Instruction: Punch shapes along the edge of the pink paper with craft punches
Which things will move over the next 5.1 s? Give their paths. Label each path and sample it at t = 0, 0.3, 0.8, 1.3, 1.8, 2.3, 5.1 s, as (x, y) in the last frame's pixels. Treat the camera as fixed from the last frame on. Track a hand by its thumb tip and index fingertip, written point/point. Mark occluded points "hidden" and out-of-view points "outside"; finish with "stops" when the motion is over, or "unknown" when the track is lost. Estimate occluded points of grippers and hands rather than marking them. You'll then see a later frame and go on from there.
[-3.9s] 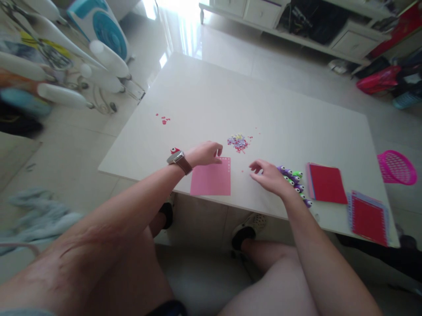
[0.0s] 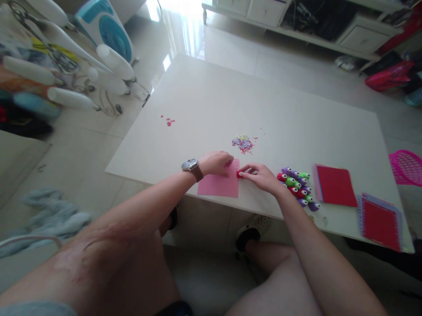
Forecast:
red craft punch: (240, 174) (239, 175) (238, 174) (238, 174) (245, 173) (265, 175) (270, 183)
left hand: (228, 175)/(227, 168) (228, 175)/(227, 168) (229, 174)/(228, 168) (228, 174)/(227, 168) (227, 174)/(226, 168) (225, 174)/(225, 167) (113, 241)/(79, 233)
right hand: (240, 174)/(239, 174) (239, 175)/(237, 175) (237, 175)/(237, 174) (235, 175)/(238, 174) (245, 179)/(241, 172) (266, 176)/(261, 173) outside

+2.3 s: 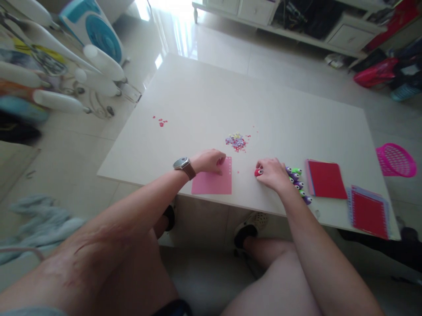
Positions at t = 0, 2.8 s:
red craft punch: (259, 172) (263, 180)
left hand: (220, 173)/(219, 166) (106, 244)/(69, 238)
right hand: (260, 173)/(256, 170) outside

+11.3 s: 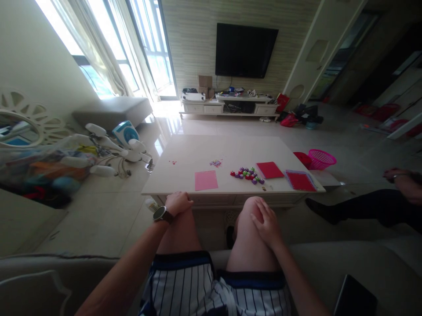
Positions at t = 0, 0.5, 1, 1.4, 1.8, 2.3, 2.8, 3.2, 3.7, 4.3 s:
purple craft punch: hidden hidden hidden hidden hidden (239, 178) (236, 179) (220, 181) (218, 182) (216, 182)
left hand: (191, 202)/(189, 204) (189, 202)/(186, 205) (209, 196)/(209, 195) (208, 180)/(211, 180) (209, 190)/(213, 183) (209, 194)/(214, 188) (208, 191)/(214, 189) (209, 191)/(213, 190) stops
right hand: (254, 214)/(256, 201) (249, 214)/(250, 201) (253, 207)/(249, 198) (228, 168)/(227, 166) (233, 172)/(230, 171) (241, 176)/(239, 175) (237, 180)/(236, 180) (221, 182)/(219, 181) (220, 182)/(217, 182) (219, 183)/(217, 183)

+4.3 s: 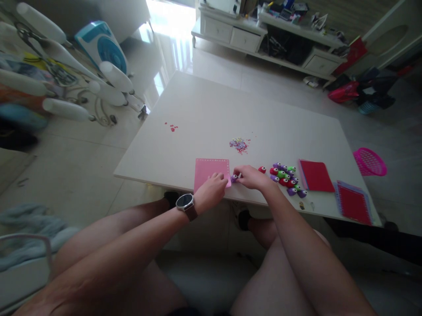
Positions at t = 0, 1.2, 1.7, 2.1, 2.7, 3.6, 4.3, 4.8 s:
left hand: (222, 188)/(225, 189) (223, 188)/(226, 189) (223, 188)/(226, 189) (223, 189)/(226, 188) (223, 189)/(224, 180) (223, 192)/(229, 179) stops

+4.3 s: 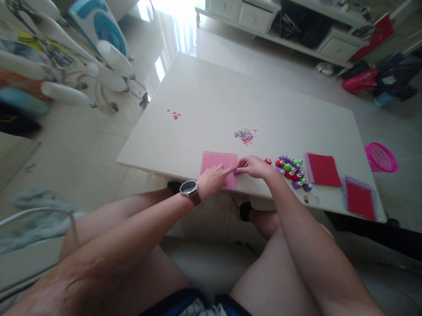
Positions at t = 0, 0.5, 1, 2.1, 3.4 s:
left hand: (225, 181)/(235, 167) (225, 182)/(234, 169) (225, 184)/(228, 171) (223, 182)/(227, 172) (235, 170)/(233, 161)
right hand: (236, 171)/(236, 171) (236, 171)/(237, 171) (241, 175)/(238, 171) (247, 169)/(239, 159) (241, 167)/(238, 162)

